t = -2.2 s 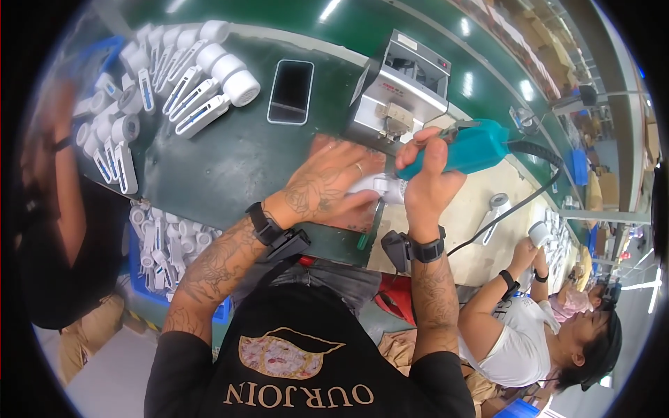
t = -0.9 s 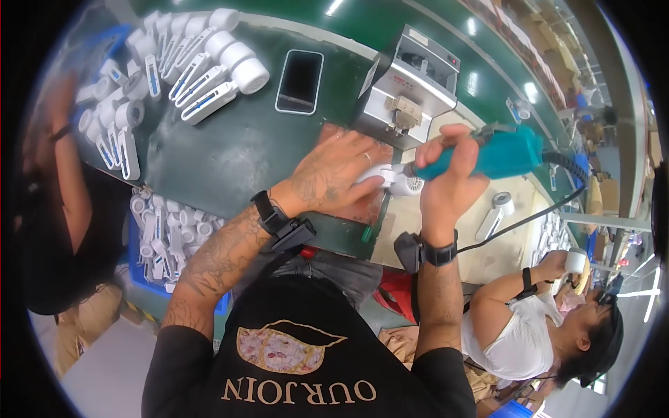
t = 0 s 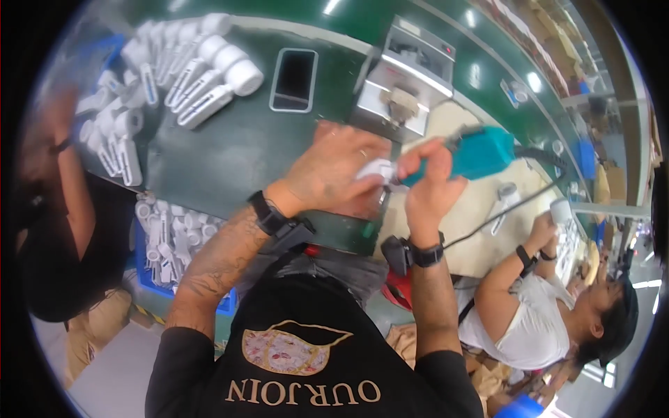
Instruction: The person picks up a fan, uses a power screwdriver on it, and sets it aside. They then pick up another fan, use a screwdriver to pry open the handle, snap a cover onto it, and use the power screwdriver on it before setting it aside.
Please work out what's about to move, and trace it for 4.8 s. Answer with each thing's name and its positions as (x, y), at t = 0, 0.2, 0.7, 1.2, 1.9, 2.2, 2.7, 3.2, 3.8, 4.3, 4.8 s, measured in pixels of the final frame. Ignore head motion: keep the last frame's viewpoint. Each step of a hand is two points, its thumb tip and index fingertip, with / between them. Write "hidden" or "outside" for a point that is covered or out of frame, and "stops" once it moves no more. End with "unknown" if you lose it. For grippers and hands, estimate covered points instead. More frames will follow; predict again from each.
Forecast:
teal power screwdriver: (468, 156) (496, 218) (488, 269) (471, 294) (473, 271) (501, 263) (488, 98) (481, 126) (469, 137) (483, 125) (472, 109)
white handheld fan: (378, 172) (398, 194) (120, 61) hidden hidden hidden hidden hidden hidden hidden hidden
white handheld fan: hidden hidden hidden (514, 214) (496, 173) (459, 191) (392, 182) (393, 175) (386, 176) stops
left hand: (377, 179)/(387, 154) (372, 201)/(377, 181) (101, 84)/(92, 86) (480, 201)/(472, 182) (484, 176)/(483, 159) (433, 189)/(428, 177) (376, 188)/(389, 155) (378, 185)/(388, 151) (382, 188)/(385, 156) (378, 186)/(384, 152) (376, 180)/(382, 156)
right hand: (445, 151)/(426, 153) (503, 209)/(470, 188) (479, 274)/(451, 234) (448, 307)/(438, 263) (460, 285)/(446, 246) (490, 272)/(468, 235) (466, 82)/(444, 78) (453, 106)/(434, 106) (443, 126)/(423, 133) (454, 103)/(435, 104) (449, 92)/(432, 98)

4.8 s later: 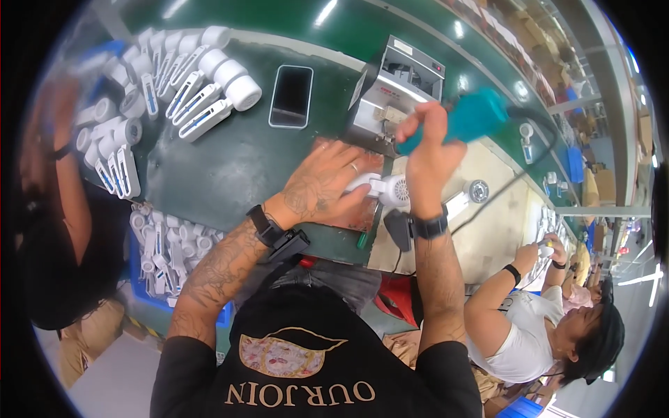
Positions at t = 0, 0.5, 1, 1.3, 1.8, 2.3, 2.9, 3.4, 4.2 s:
teal power screwdriver: (460, 121) (460, 173) (452, 171) (492, 223) (482, 263) (474, 298) (484, 265) (466, 232) (469, 258)
white handheld fan: (379, 187) (377, 186) (372, 180) (375, 214) (117, 67) hidden hidden hidden hidden
white handheld fan: (467, 199) (467, 199) (467, 199) (469, 199) (472, 200) (474, 201) (464, 212) (432, 195) (398, 199)
left hand: (368, 189)/(373, 166) (365, 189)/(377, 162) (362, 186)/(372, 163) (353, 215)/(360, 194) (135, 80)/(136, 70) (458, 218)/(453, 191) (447, 213)/(445, 198) (400, 207)/(399, 188) (368, 213)/(378, 193)
right hand: (438, 106)/(422, 111) (437, 164)/(415, 158) (426, 164)/(409, 165) (505, 224)/(473, 198) (472, 268)/(452, 236) (460, 305)/(444, 270) (474, 265)/(467, 241) (447, 223)/(443, 211) (448, 259)/(435, 226)

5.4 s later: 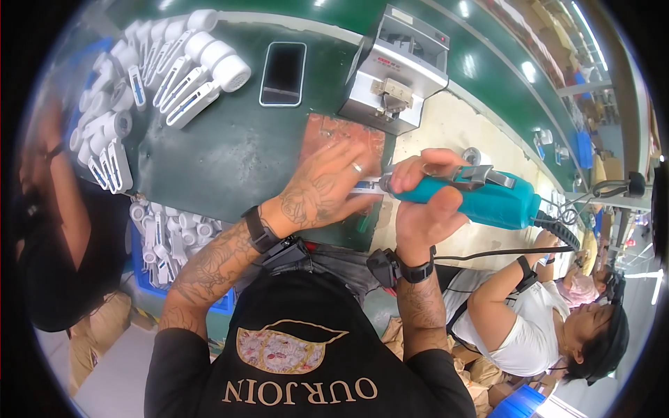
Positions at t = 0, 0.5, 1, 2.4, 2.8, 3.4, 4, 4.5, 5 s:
teal power screwdriver: (473, 195) (472, 194) (501, 170) (465, 129) (456, 117) (458, 89) (467, 83) (457, 72) (472, 157)
white handheld fan: (371, 186) (370, 185) (387, 176) (378, 171) stops
left hand: (370, 197)/(370, 175) (370, 200)/(368, 177) (370, 179)/(372, 160) (372, 180)/(378, 144) (372, 179)/(378, 144) (365, 176)/(375, 141) (365, 172)/(376, 140) (365, 172)/(377, 145) (367, 175)/(377, 152)
right hand: (460, 203)/(427, 150) (458, 201)/(425, 150) (502, 169)/(461, 121) (438, 119)/(415, 120) (434, 106)/(414, 112) (433, 75)/(417, 80) (440, 63)/(420, 70) (430, 61)/(411, 70) (448, 146)/(425, 135)

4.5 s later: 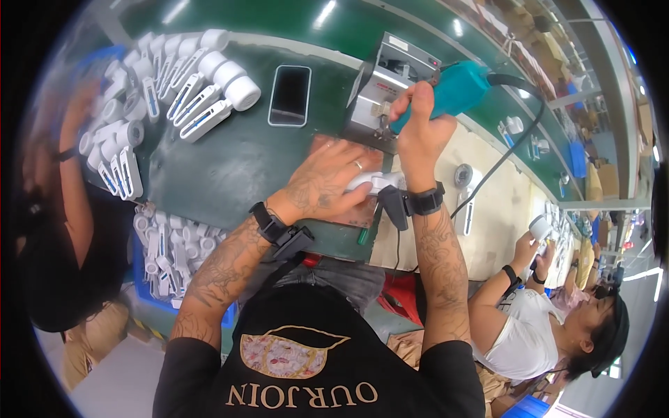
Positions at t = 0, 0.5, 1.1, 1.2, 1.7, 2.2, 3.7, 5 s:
teal power screwdriver: (447, 94) (462, 169) (453, 168) (463, 194) (466, 239) (463, 238) (487, 208) (478, 180)
white handheld fan: (377, 183) (375, 184) (376, 186) (380, 194) (369, 191) (106, 90) hidden hidden
white handheld fan: (466, 192) (466, 192) (466, 192) (466, 192) (466, 192) (466, 192) (389, 192) (385, 192)
left hand: (366, 187)/(377, 163) (368, 190)/(376, 168) (368, 192)/(377, 171) (364, 204)/(375, 184) (347, 205)/(348, 184) (108, 92)/(100, 91) (370, 203)/(372, 182) (373, 195)/(369, 176)
right hand: (423, 85)/(407, 93) (440, 160)/(420, 152) (430, 164)/(412, 165) (449, 192)/(429, 179) (454, 246)/(437, 213) (451, 244)/(437, 212) (484, 215)/(447, 175) (466, 174)/(435, 143)

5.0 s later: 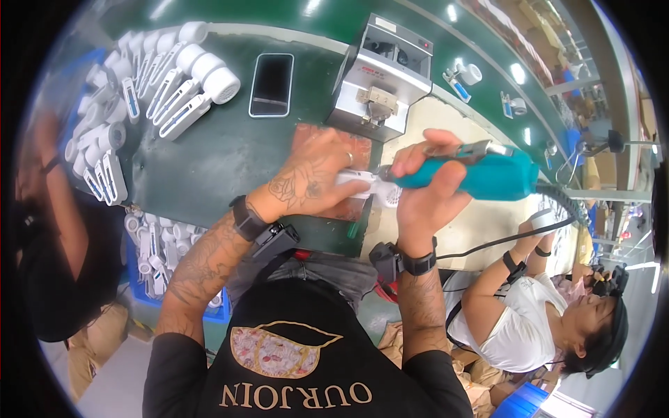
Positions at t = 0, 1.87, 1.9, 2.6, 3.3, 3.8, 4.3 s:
teal power screwdriver: (473, 173) (459, 113) (461, 104) (459, 156) (447, 154) (457, 235) (455, 254)
white handheld fan: (371, 186) (367, 176) (366, 176) (365, 175) (361, 175) (319, 175) (83, 91)
left hand: (360, 188)/(356, 168) (361, 189)/(363, 154) (361, 188)/(363, 155) (356, 178)/(364, 154) (355, 180)/(365, 154) (305, 194)/(304, 171) (94, 92)/(92, 89)
right hand: (459, 168)/(425, 132) (427, 93)/(409, 94) (430, 85)/(411, 85) (441, 143)/(415, 133) (418, 147)/(398, 153) (454, 242)/(427, 206) (439, 264)/(423, 229)

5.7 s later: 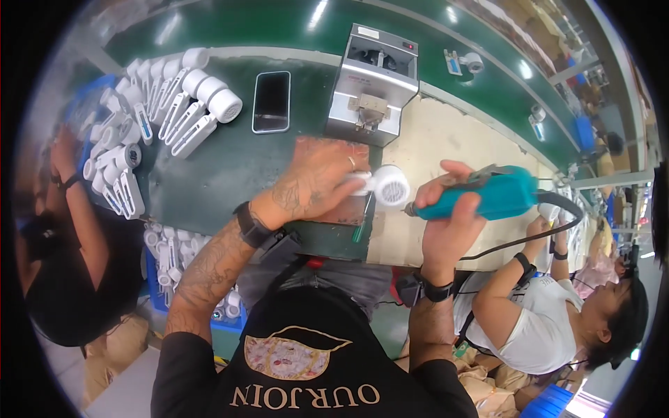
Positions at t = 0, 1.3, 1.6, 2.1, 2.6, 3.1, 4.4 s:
teal power screwdriver: (481, 195) (440, 126) (433, 127) (445, 99) (442, 110) (437, 150) (466, 261)
white handheld fan: (376, 185) (355, 175) (355, 174) (357, 174) (352, 175) (354, 176) (128, 116)
left hand: (360, 186)/(368, 164) (359, 191)/(364, 154) (359, 190)/(364, 154) (359, 189)/(363, 153) (357, 185)/(362, 155) (360, 186)/(364, 162) (132, 117)/(135, 111)
right hand: (465, 190)/(440, 164) (412, 117)/(397, 117) (407, 121)/(395, 128) (413, 83)/(397, 90) (415, 99)/(397, 106) (414, 144)/(398, 144) (453, 269)/(437, 233)

